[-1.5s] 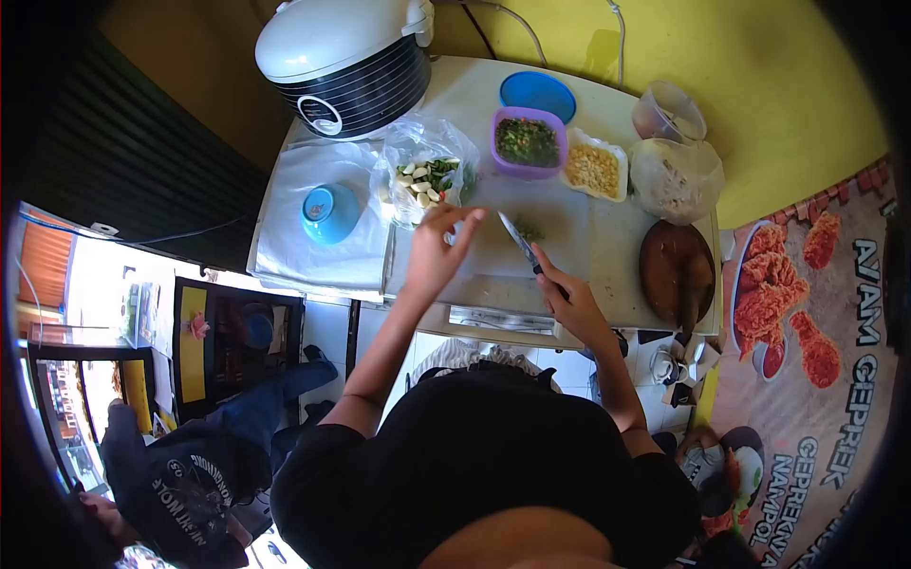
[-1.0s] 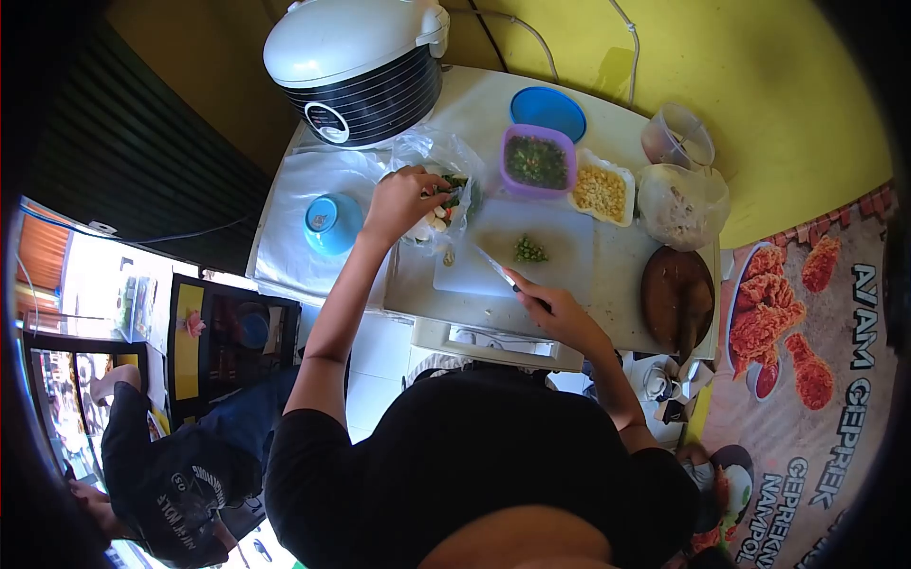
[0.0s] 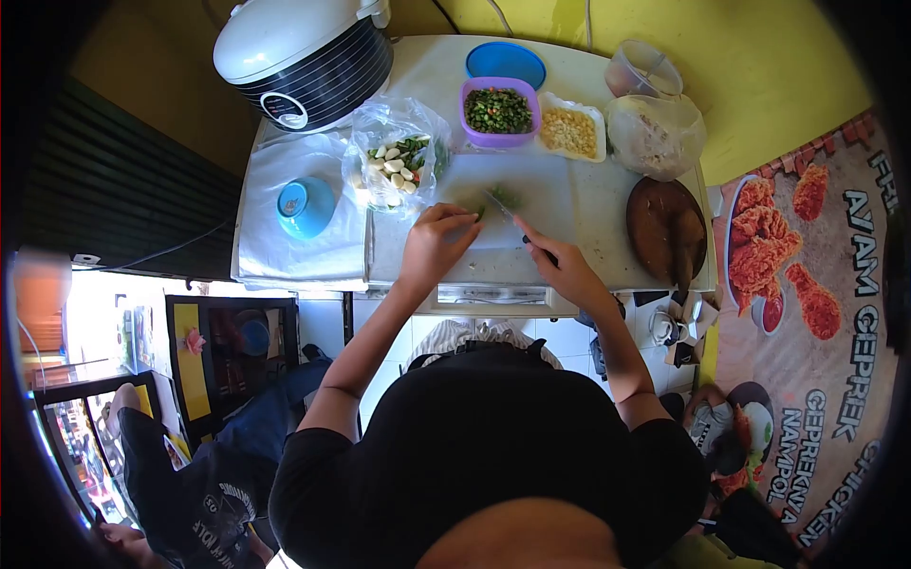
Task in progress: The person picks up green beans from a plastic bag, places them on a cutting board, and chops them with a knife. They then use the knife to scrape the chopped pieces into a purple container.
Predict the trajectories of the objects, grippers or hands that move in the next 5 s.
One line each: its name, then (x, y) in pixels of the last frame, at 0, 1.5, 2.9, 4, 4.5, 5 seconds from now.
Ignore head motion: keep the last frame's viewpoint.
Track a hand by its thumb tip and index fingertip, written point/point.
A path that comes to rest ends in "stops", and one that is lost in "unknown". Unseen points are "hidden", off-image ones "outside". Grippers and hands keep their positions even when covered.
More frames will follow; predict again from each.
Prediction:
black-handled knife: (517, 223) (505, 225) (503, 223) (497, 227) (508, 229) (497, 235)
right hand: (530, 251)/(518, 218) (522, 259)/(511, 222) (520, 261)/(510, 224) (513, 266)/(503, 227) (523, 261)/(513, 223) (515, 273)/(501, 234)

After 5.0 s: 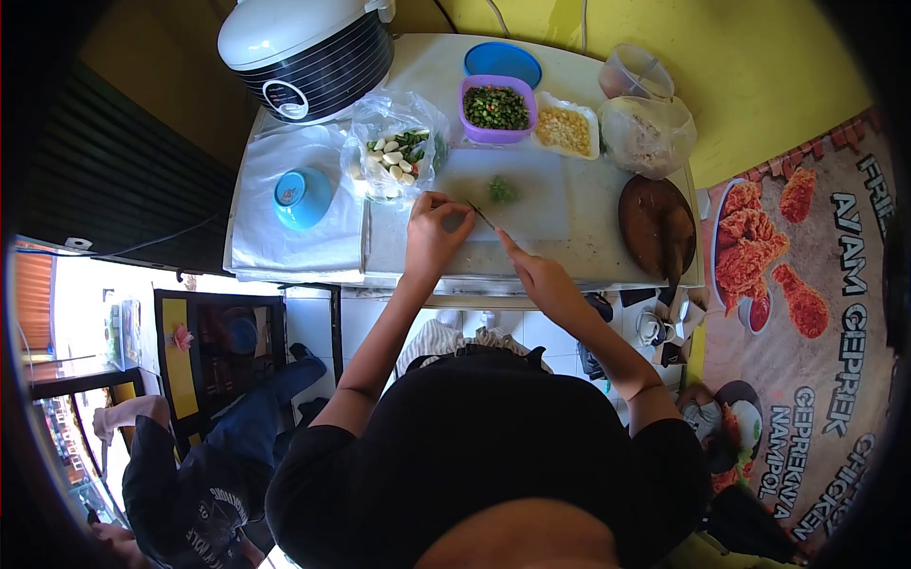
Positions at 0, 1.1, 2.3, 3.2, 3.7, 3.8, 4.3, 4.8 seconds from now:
black-handled knife: (494, 228) (515, 215) (499, 218) (506, 206) (502, 205) (500, 206) (507, 217) (503, 216)
left hand: (469, 217)/(465, 210) (459, 219)/(459, 194) (410, 143)/(413, 134) (474, 205)/(471, 197) stops
right hand: (511, 265)/(498, 226) (521, 245)/(520, 207) (511, 250)/(504, 210) (523, 237)/(510, 198) (520, 243)/(508, 205) (517, 247)/(504, 208) (520, 251)/(512, 214) (521, 252)/(508, 214)

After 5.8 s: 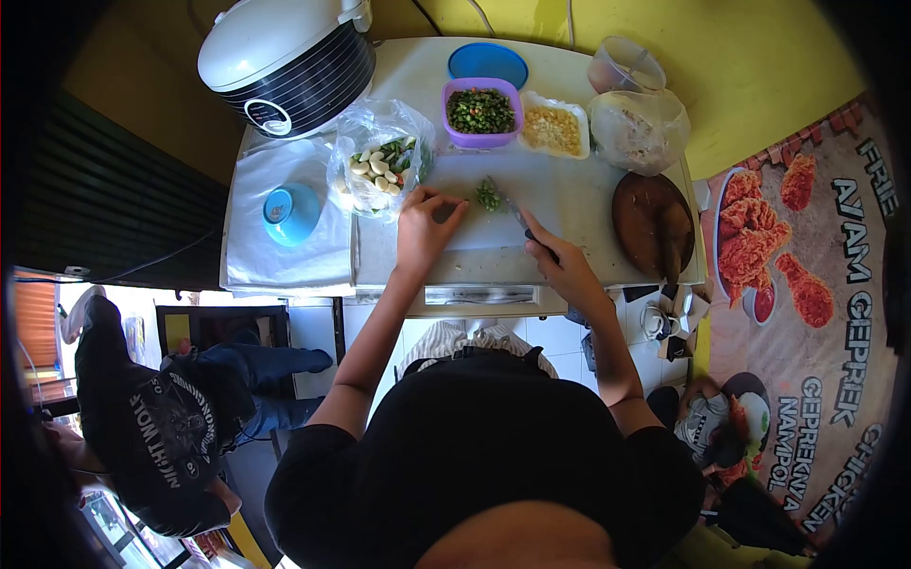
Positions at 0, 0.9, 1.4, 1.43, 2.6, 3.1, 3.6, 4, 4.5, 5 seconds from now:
black-handled knife: (521, 219) (498, 219) (489, 208) (490, 208) (504, 226) (505, 222) (495, 223) (491, 224) (500, 219) (501, 223)
green bean: hidden hidden (401, 158) (400, 158) (464, 206) (476, 204) (469, 205) (469, 208) (473, 208) (470, 221)
left hand: (462, 208)/(456, 203) (383, 158)/(379, 152) (402, 166)/(395, 160) (401, 167)/(395, 159) (464, 216)/(460, 206) (470, 211)/(465, 200) (463, 212)/(455, 205) (462, 216)/(456, 206) (469, 216)/(457, 201) (463, 232)/(457, 220)
right hand: (526, 248)/(522, 209) (507, 241)/(499, 204) (501, 235)/(491, 197) (501, 235)/(491, 198) (513, 254)/(503, 217) (516, 253)/(508, 215) (509, 257)/(501, 217) (509, 262)/(497, 225) (511, 250)/(501, 213) (509, 252)/(497, 217)

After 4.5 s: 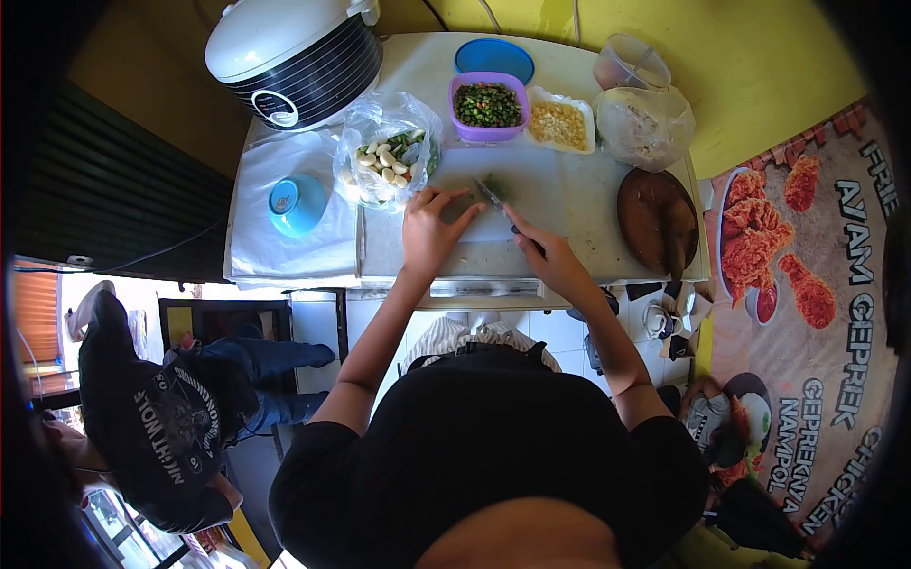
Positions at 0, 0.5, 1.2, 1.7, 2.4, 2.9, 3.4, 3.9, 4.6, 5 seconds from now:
black-handled knife: (507, 212) (507, 216) (492, 220) (495, 223) (490, 228) (500, 237) (508, 221) (509, 215) (489, 190) (479, 186)
left hand: (475, 209)/(463, 193) (469, 225)/(463, 213) (467, 219)/(461, 211) (464, 215)/(459, 206) (463, 217)/(458, 208) (462, 214)/(455, 206) (465, 202)/(468, 186) (381, 201)/(374, 192) (384, 159)/(376, 161) (390, 159)/(378, 156)
right hand: (517, 242)/(507, 206) (515, 245)/(504, 210) (508, 254)/(496, 220) (512, 258)/(501, 220) (509, 265)/(495, 226) (515, 264)/(504, 231) (520, 251)/(515, 212) (519, 246)/(510, 211) (502, 221)/(493, 185) (493, 214)/(480, 177)

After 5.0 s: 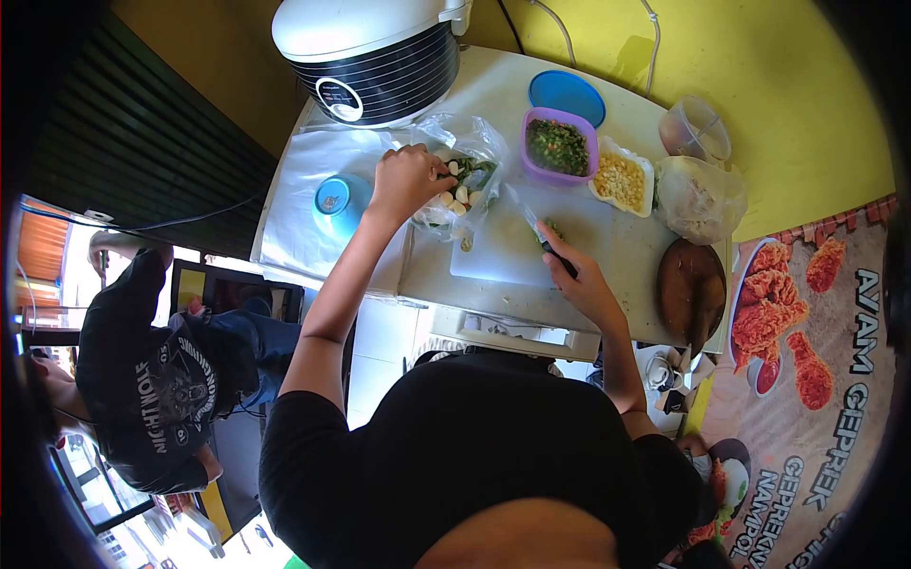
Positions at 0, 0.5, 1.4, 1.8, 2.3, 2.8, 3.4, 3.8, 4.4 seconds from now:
black-handled knife: (538, 230) (548, 242) (552, 253) (549, 258) (541, 251) (572, 261) (552, 227) (575, 218) (754, 177)
green bean: hidden (454, 168) (525, 237) (528, 239) (528, 240) (527, 240) (531, 251) stops
left hand: (451, 181)/(439, 174) (442, 177)/(448, 165) (520, 244)/(517, 237) (521, 245)/(518, 237) (522, 246)/(519, 238) (518, 246)/(516, 236) (520, 256)/(522, 246) stops
right hand: (546, 262)/(541, 222) (555, 276)/(552, 238) (559, 286)/(557, 247) (558, 295)/(555, 257) (551, 287)/(544, 246) (565, 288)/(576, 247) (544, 251)/(539, 257) (559, 243)/(554, 249) (739, 190)/(735, 190)

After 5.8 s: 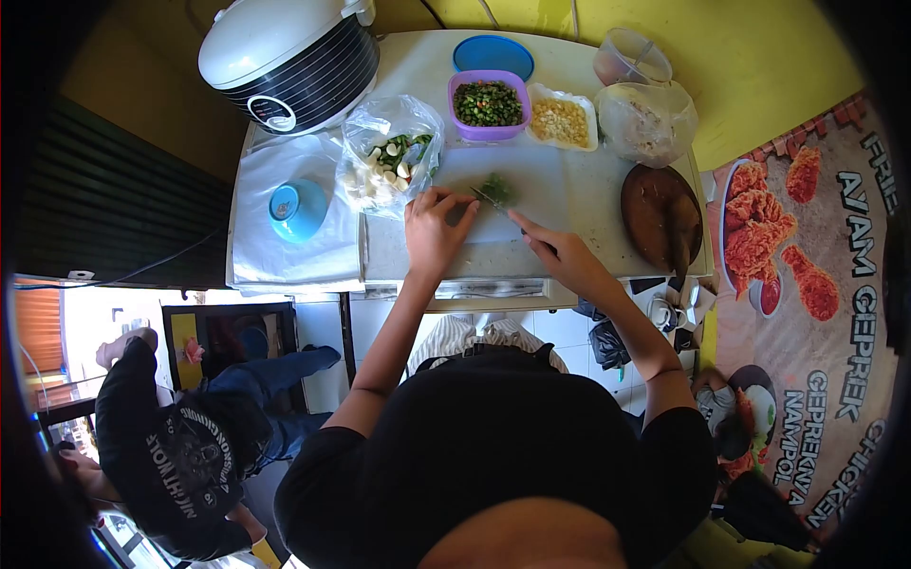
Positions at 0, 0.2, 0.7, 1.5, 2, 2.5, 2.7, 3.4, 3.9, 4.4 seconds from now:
left hand: (474, 207)/(468, 201) (473, 207)/(466, 199) (473, 208)/(466, 203) (472, 209)/(466, 203) (471, 208)/(465, 203) (469, 210)/(463, 204) (469, 212)/(463, 206) (468, 211)/(463, 205) (463, 203)/(464, 187) (369, 169)/(365, 162)
right hand: (526, 242)/(512, 208) (525, 244)/(508, 209) (520, 244)/(502, 212) (520, 242)/(502, 210) (516, 254)/(500, 219) (516, 256)/(504, 221) (517, 259)/(503, 222) (511, 260)/(503, 218) (524, 250)/(517, 213) (510, 244)/(499, 212)

